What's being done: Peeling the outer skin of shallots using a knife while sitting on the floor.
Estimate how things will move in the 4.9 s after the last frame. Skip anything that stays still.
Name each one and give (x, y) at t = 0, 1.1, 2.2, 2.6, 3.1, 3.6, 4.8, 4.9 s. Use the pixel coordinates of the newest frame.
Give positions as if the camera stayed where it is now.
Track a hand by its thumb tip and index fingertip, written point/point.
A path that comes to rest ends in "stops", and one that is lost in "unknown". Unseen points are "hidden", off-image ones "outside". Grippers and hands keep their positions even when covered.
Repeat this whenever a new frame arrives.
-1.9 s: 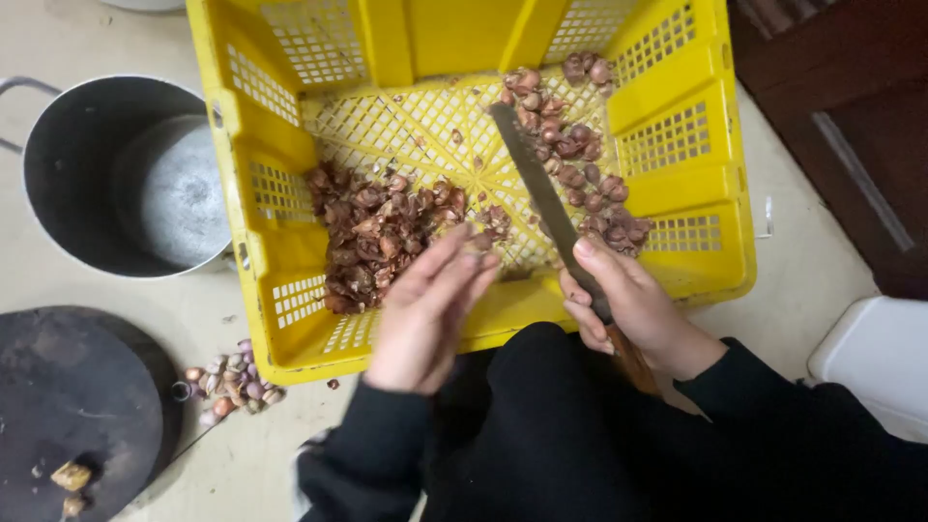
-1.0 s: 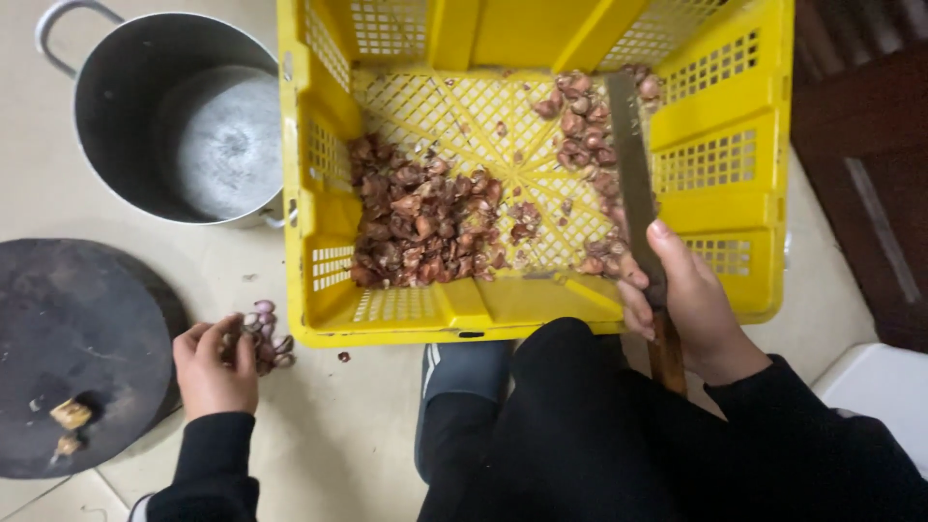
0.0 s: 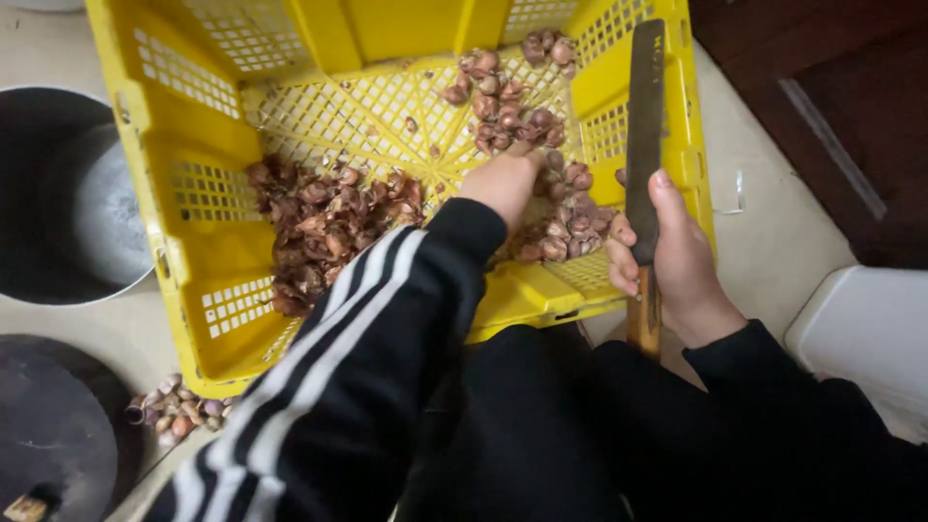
reddish-brown papery shallot: hidden (507, 139) (442, 165) (383, 137) stops
left hand: (534, 190)/(545, 171) (516, 141)/(515, 142) (434, 171)/(441, 179) (570, 255)/(529, 226) (536, 237)/(531, 236) (532, 201)/(519, 212) (487, 208)/(481, 207) (448, 220)/(442, 214)

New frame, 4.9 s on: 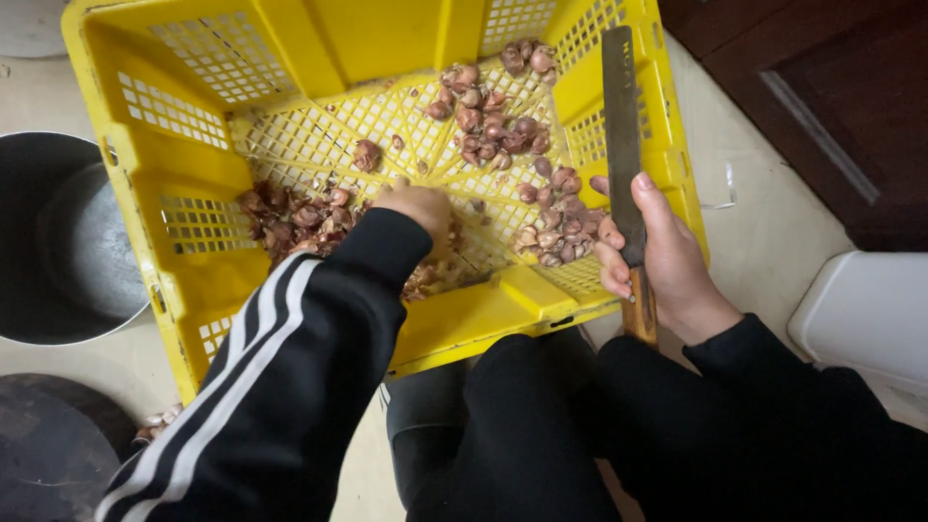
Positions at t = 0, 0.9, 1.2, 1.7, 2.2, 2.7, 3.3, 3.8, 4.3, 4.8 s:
long knife with wooden handle: (626, 187) (627, 186) (614, 192) (544, 236) (540, 239) (526, 258) (516, 262) (517, 263) (521, 261) (522, 251)
small pale shallot: hidden (510, 193) (505, 181) (508, 223) (488, 238) (487, 237) (482, 249) (488, 262) (493, 268) (457, 247)
left hand: (441, 234)/(435, 228) (512, 209)/(514, 205) (509, 191)/(508, 179) (519, 240)/(505, 213) (487, 250)/(485, 224) (491, 253)/(480, 232) (488, 262)/(471, 245) (496, 272)/(483, 256) (502, 275)/(488, 265) (442, 253)/(457, 232)
right hand: (644, 171)/(593, 183) (647, 171)/(594, 179) (633, 172)/(576, 194) (567, 241)/(524, 240) (566, 219)/(565, 303) (547, 244)/(551, 322) (536, 279)/(507, 239) (537, 278)/(510, 250) (546, 266)/(512, 257) (548, 260)/(513, 272)

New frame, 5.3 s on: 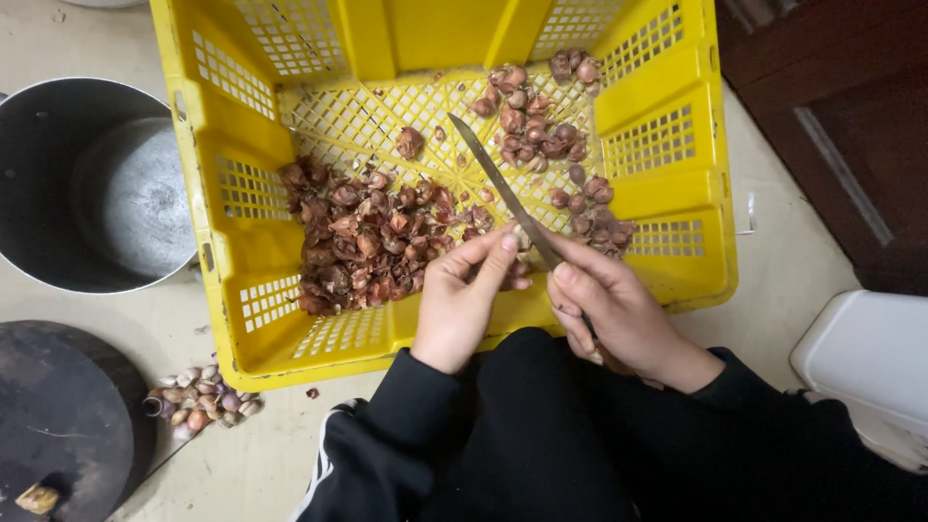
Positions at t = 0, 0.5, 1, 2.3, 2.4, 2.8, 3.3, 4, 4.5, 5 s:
small pale shallot: (519, 236) (510, 238) (512, 237) (509, 229) (511, 229) (513, 231) (527, 238) (504, 224) (513, 226) (512, 226)
left hand: (509, 246)/(514, 231) (509, 248)/(505, 236) (511, 241)/(513, 234) (518, 237)/(506, 220) (517, 241)/(503, 222) (518, 244)/(505, 226) (532, 250)/(521, 231) (508, 233)/(499, 217) (510, 239)/(507, 223) (510, 237)/(505, 214)
right hand: (563, 267)/(533, 229) (559, 271)/(527, 232) (567, 241)/(561, 297) (554, 256)/(530, 222) (555, 256)/(528, 222) (553, 258)/(529, 224) (563, 247)/(542, 228) (579, 227)/(565, 306) (578, 241)/(553, 307) (577, 247)/(553, 287)

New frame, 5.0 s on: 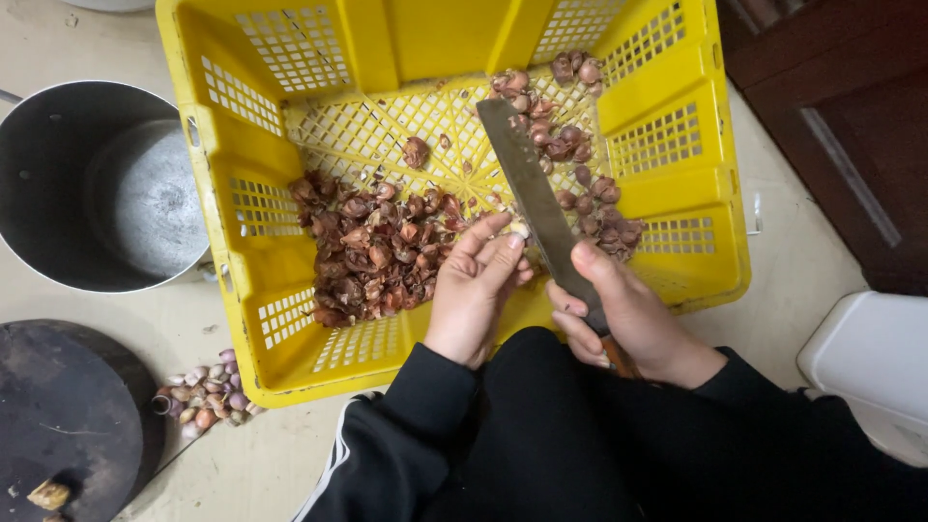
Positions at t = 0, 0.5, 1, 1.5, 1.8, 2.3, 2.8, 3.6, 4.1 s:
long knife with wooden handle: (557, 242) (550, 239) (533, 245) (556, 236) (567, 231) (543, 244) (699, 179) (776, 169) (774, 171)
small pale shallot: (518, 231) (516, 231) (523, 237) (528, 233) (509, 233) (155, 374) hidden hidden hidden
left hand: (516, 242)/(510, 219) (511, 236)/(514, 220) (514, 240)/(511, 222) (517, 237)/(517, 228) (499, 234)/(504, 212) (152, 385)/(143, 376) (179, 373)/(160, 357) (595, 224)/(613, 213) (556, 225)/(558, 223)
right hand: (584, 252)/(560, 292) (574, 255)/(549, 219) (556, 269)/(535, 224) (585, 231)/(576, 298) (589, 225)/(585, 300) (560, 264)/(538, 226) (715, 178)/(686, 226) (792, 162)/(746, 160) (788, 175)/(740, 168)

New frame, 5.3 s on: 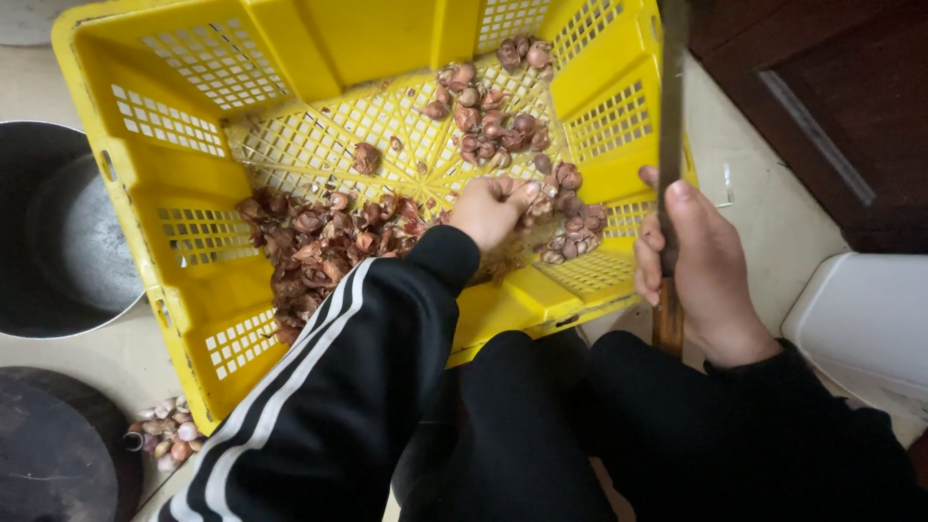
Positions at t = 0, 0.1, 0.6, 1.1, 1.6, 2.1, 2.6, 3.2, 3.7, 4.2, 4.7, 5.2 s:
long knife with wooden handle: (670, 171) (649, 187) (587, 204) (663, 164) (680, 164) (678, 168) (637, 189) (505, 249) (498, 250) (500, 250) (502, 245) (510, 241)
dry tan shallot husk: (541, 197) (545, 189) (545, 193) (458, 224) (389, 248) stops
small pale shallot: hidden hidden hidden hidden hidden (552, 218) (535, 207) (479, 230) (466, 242) (467, 242) (470, 243) (491, 261)
left hand: (530, 189)/(531, 204) (536, 181)/(535, 197) (543, 192)/(542, 217) (422, 246)/(414, 215) (570, 265)/(545, 226) (554, 209)/(553, 224) (519, 201)/(528, 193) (479, 252)/(478, 226) (472, 260)/(462, 247) (471, 256)/(463, 246) (475, 256)/(466, 247) (501, 269)/(488, 261)
right hand: (680, 182)/(643, 175) (660, 190)/(625, 181) (604, 216)/(575, 181) (692, 173)/(624, 168) (708, 166)/(640, 167) (707, 167)/(638, 168) (658, 181)/(600, 190) (529, 294)/(511, 217) (522, 283)/(488, 232) (523, 274)/(484, 231) (529, 267)/(484, 248) (537, 253)/(499, 233)

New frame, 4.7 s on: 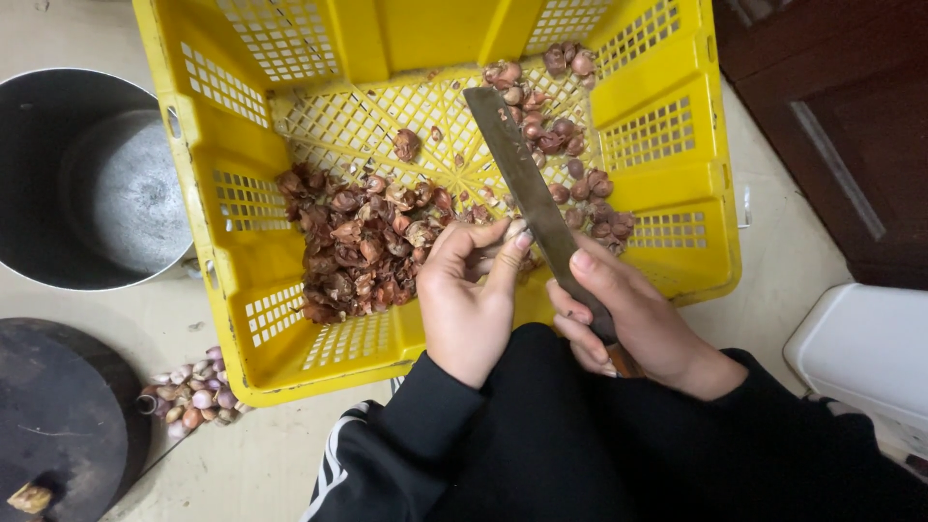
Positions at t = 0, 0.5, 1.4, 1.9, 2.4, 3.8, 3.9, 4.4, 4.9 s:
long knife with wooden handle: (551, 235) (554, 234) (554, 238) (544, 244) (538, 253) (516, 245) (517, 244) (504, 251) (543, 230)
small pale shallot: (518, 231) (541, 248) (524, 238) (519, 235) (526, 240) (494, 240) (496, 244) (484, 239) (478, 239)
left hand: (523, 243)/(513, 234) (550, 257)/(538, 249) (519, 250)/(514, 236) (528, 247)/(520, 229) (522, 257)/(516, 238) (490, 255)/(494, 245) (492, 260)/(490, 247) (481, 251)/(478, 232) (472, 251)/(469, 226)
right hand: (579, 257)/(530, 237) (582, 247)/(542, 226) (582, 258)/(546, 221) (570, 272)/(540, 223) (560, 288)/(544, 232) (546, 268)/(510, 234) (546, 266)/(510, 237) (535, 291)/(510, 235) (572, 227)/(566, 306)

